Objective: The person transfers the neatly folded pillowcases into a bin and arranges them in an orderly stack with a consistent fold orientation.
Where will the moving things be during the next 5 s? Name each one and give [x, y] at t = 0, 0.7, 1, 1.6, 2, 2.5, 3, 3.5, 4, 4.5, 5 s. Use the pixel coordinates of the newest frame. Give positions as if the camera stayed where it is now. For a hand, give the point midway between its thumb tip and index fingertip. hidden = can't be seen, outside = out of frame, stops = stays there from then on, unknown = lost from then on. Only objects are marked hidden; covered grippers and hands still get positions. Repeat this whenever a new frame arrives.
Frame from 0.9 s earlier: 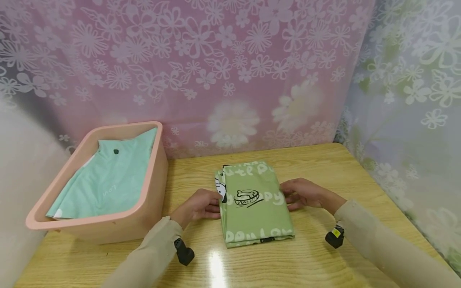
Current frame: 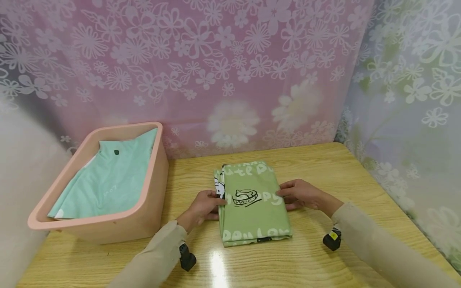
folded green printed pillowcase: [252, 202] [253, 202] [252, 202] [251, 200] [250, 196] [244, 183] [232, 171] [210, 160] [189, 152] [160, 150] hidden
left hand: [229, 197] [228, 196] [228, 197] [228, 193] [226, 188] [221, 176] [206, 162] [182, 149] [165, 141] [141, 136] unknown
right hand: [281, 190] [281, 190] [280, 189] [280, 185] [280, 180] [276, 164] [267, 150] [246, 138] [228, 132] [202, 131] unknown

